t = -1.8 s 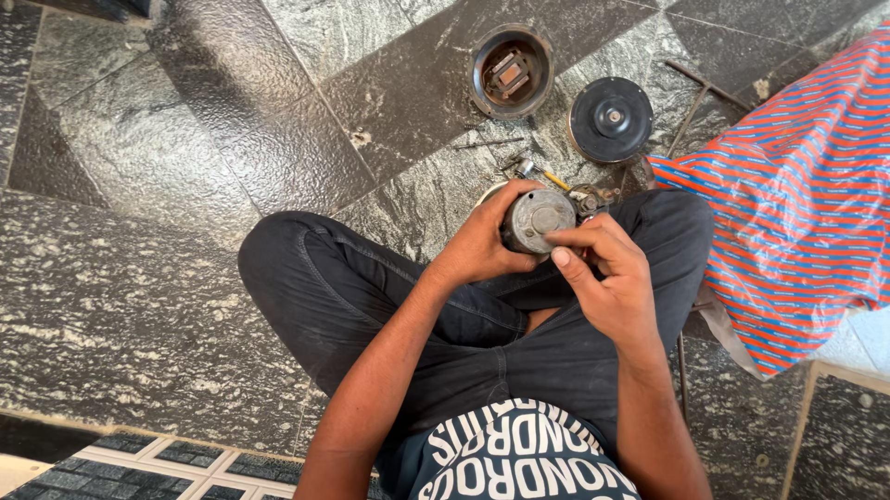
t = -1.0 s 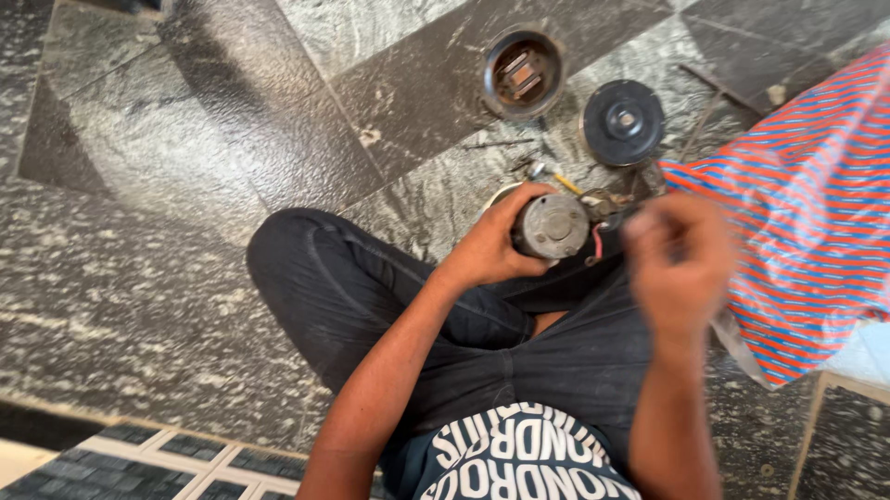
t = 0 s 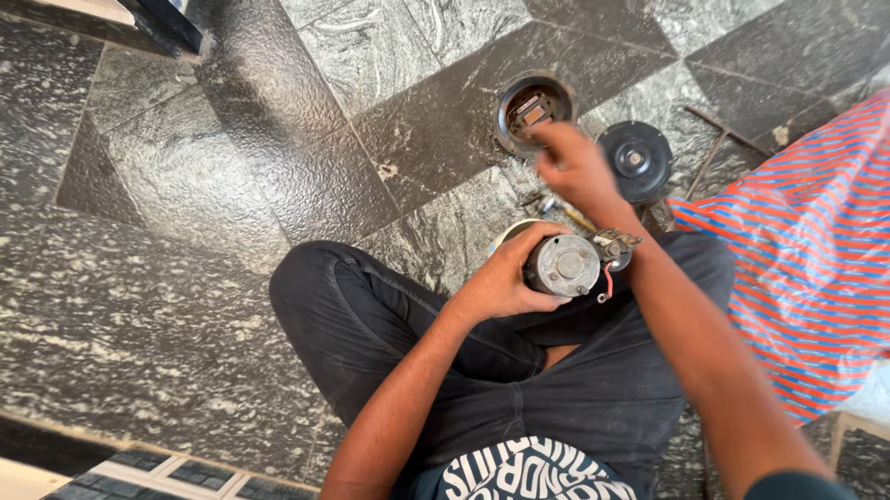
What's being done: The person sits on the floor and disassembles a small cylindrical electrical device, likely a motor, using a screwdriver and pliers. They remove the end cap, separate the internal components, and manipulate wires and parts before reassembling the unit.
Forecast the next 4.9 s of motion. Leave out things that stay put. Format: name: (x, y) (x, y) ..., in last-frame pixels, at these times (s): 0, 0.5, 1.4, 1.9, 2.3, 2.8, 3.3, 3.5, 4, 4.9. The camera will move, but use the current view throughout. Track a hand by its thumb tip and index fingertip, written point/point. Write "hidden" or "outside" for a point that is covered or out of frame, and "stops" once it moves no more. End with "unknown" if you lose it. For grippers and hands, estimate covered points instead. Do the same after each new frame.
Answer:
small cylindrical metal motor: (565, 265) (557, 257) (556, 258) (557, 258) (551, 262) (550, 263) stops
long thin bolt: (559, 211) (598, 240) (572, 235) hidden hidden hidden hidden hidden hidden hidden
right hand: (538, 154)/(527, 124) (609, 240)/(673, 232) (578, 234)/(588, 218) (570, 239)/(573, 217) (550, 233)/(559, 221) (548, 234)/(565, 225) (549, 240)/(564, 209) (548, 242)/(559, 226) (544, 240)/(562, 227) (545, 244)/(548, 224)

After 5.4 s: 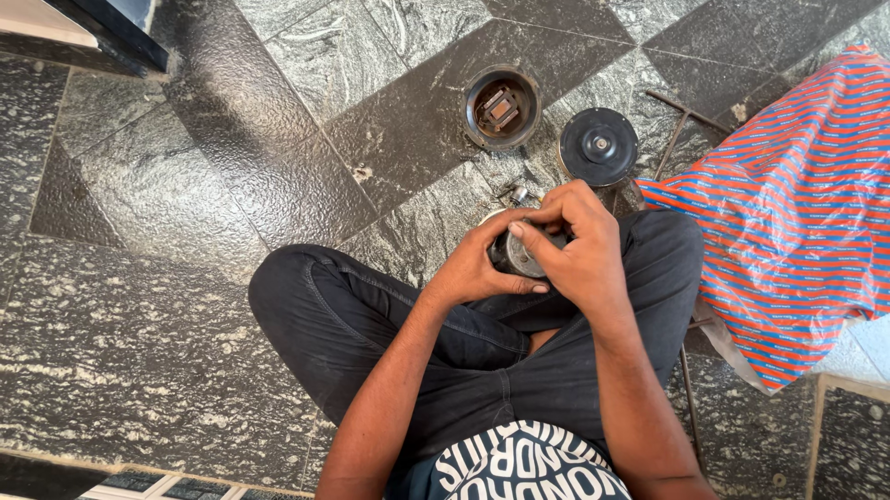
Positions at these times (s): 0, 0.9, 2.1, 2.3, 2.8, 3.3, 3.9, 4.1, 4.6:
right hand: (516, 226)/(533, 214) (523, 228)/(533, 200) (514, 233)/(523, 207) (518, 237)/(515, 215) (505, 227)/(524, 216) (511, 237)/(521, 204) (524, 233)/(515, 214) stops

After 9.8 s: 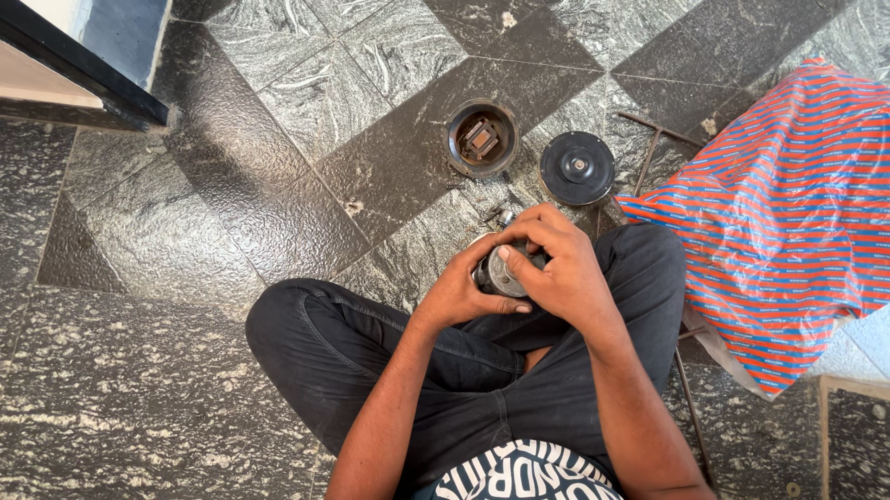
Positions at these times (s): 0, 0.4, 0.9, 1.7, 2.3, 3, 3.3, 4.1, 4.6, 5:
right hand: (501, 253)/(503, 239) (503, 260)/(511, 236) (527, 290)/(543, 279) (526, 294)/(540, 285) (536, 303)/(532, 280) (524, 296)/(539, 277) stops

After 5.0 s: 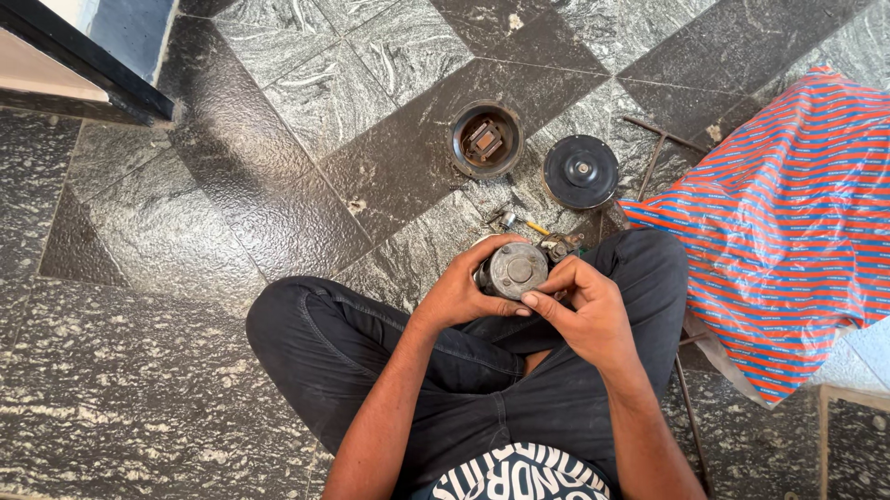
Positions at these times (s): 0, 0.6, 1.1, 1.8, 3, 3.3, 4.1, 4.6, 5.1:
small cylindrical metal motor: (516, 271) (516, 271) (516, 270) (507, 273) (493, 274) (498, 283) (519, 272) (520, 263) (520, 263)
T-handle socket wrench: (654, 161) (654, 161) (654, 161) (654, 161) (654, 161) (652, 160) (720, 164) (695, 217) (615, 207)
left hand: (524, 317)/(524, 240) (525, 318)/(523, 240) (525, 317)/(523, 241) (518, 317)/(516, 242) (504, 312)/(505, 245) (509, 319)/(511, 254) (530, 315)/(524, 238) (529, 301)/(527, 231) (528, 301)/(525, 230)
right hand: (528, 296)/(538, 286) (533, 302)/(536, 293) (532, 297)/(534, 288) (557, 295)/(571, 270) (650, 170)/(646, 169) (637, 163)/(645, 165) (789, 153)/(837, 122) (630, 212)/(648, 172) (585, 209)/(575, 178)

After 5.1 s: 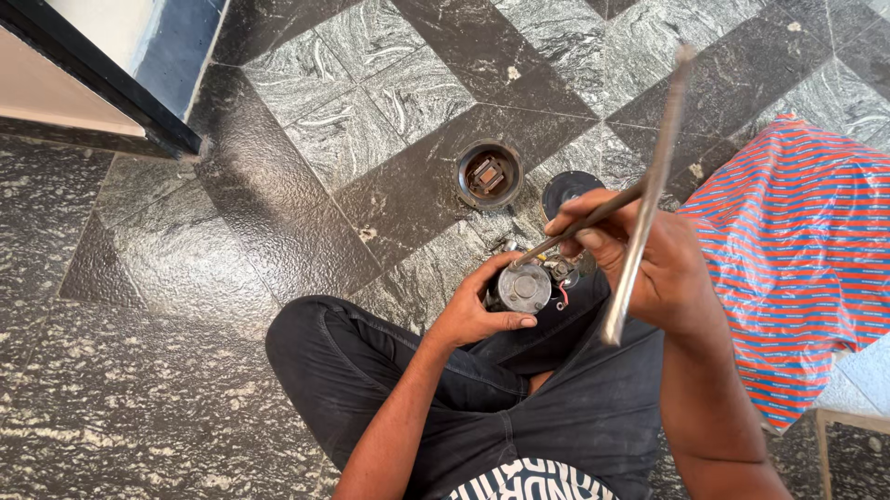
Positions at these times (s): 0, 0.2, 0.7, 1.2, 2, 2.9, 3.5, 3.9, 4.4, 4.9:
T-handle socket wrench: (612, 206) (589, 212) (583, 208) hidden (567, 194) hidden (537, 216) (548, 243) (581, 240) (641, 274)
right hand: (583, 230)/(573, 203) (565, 234)/(578, 211) (581, 229)/(569, 188) (626, 206)/(633, 163) (666, 207)/(638, 177) (673, 162)/(642, 166) (613, 163)/(594, 147) (549, 216)/(609, 191) (515, 223)/(596, 186) (694, 347)/(710, 280)

